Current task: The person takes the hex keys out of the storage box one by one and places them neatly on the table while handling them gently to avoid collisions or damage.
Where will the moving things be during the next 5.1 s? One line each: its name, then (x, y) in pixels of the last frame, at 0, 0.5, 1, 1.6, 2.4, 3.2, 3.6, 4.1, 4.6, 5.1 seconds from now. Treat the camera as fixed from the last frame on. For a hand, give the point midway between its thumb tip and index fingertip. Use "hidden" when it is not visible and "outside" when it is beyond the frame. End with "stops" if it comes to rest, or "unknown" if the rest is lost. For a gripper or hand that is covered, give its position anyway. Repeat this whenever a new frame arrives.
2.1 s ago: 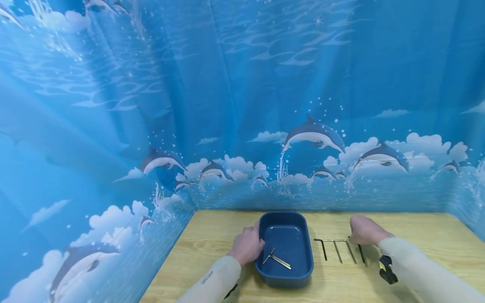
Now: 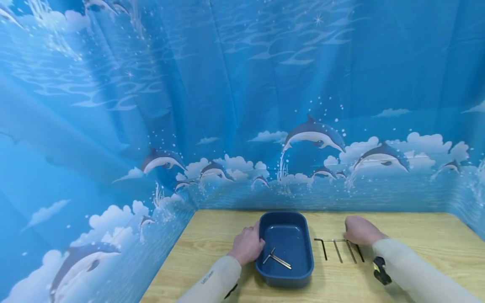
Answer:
silver hex key: (277, 261) (277, 261) (277, 261) (277, 261) (277, 261) (283, 262) (285, 261) (288, 262) (288, 258) (292, 256)
right hand: (349, 236) (320, 232) (294, 237) (279, 240) (271, 247) (273, 253) (272, 254) (274, 252) (276, 252) (280, 250)

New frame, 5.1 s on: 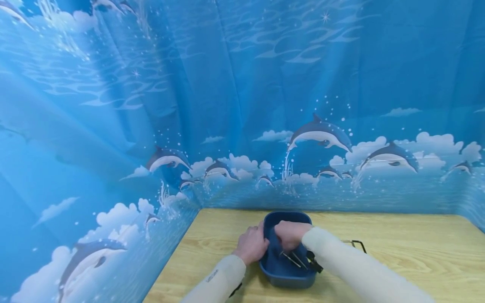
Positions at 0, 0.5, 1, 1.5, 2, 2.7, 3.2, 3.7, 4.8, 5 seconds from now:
silver hex key: (296, 257) (302, 252) (310, 239) (336, 237) (359, 242) (378, 251) (384, 257) (383, 255) (378, 252) (378, 252)
right hand: (284, 250) (291, 243) (304, 232) (330, 230) (353, 236) (373, 244) (378, 245) (376, 244) (366, 239) (358, 237)

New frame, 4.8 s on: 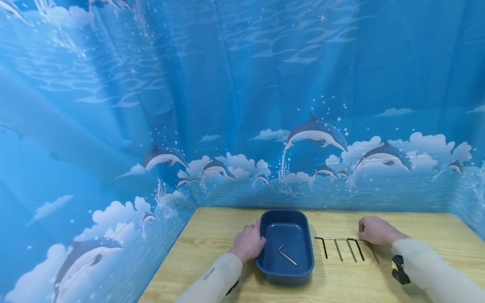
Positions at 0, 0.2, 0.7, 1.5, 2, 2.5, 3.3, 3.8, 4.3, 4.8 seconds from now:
silver hex key: (285, 255) (285, 255) (285, 255) (285, 255) (285, 255) (285, 255) (288, 257) (288, 256) (291, 251) (294, 243)
right hand: (360, 237) (353, 235) (324, 232) (284, 233) (280, 241) (279, 244) (277, 251) (278, 249) (278, 242) (284, 234)

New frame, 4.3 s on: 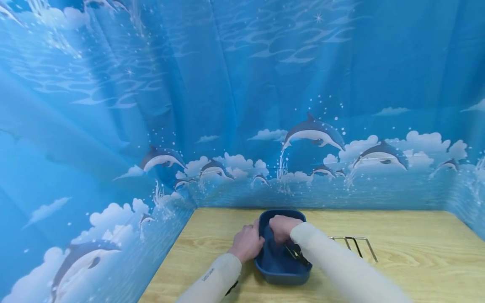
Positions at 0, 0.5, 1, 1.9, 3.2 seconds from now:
silver hex key: (289, 251) (293, 243) (303, 232) (341, 231) (384, 250)
right hand: (277, 241) (282, 234) (296, 221) (335, 222) (380, 239)

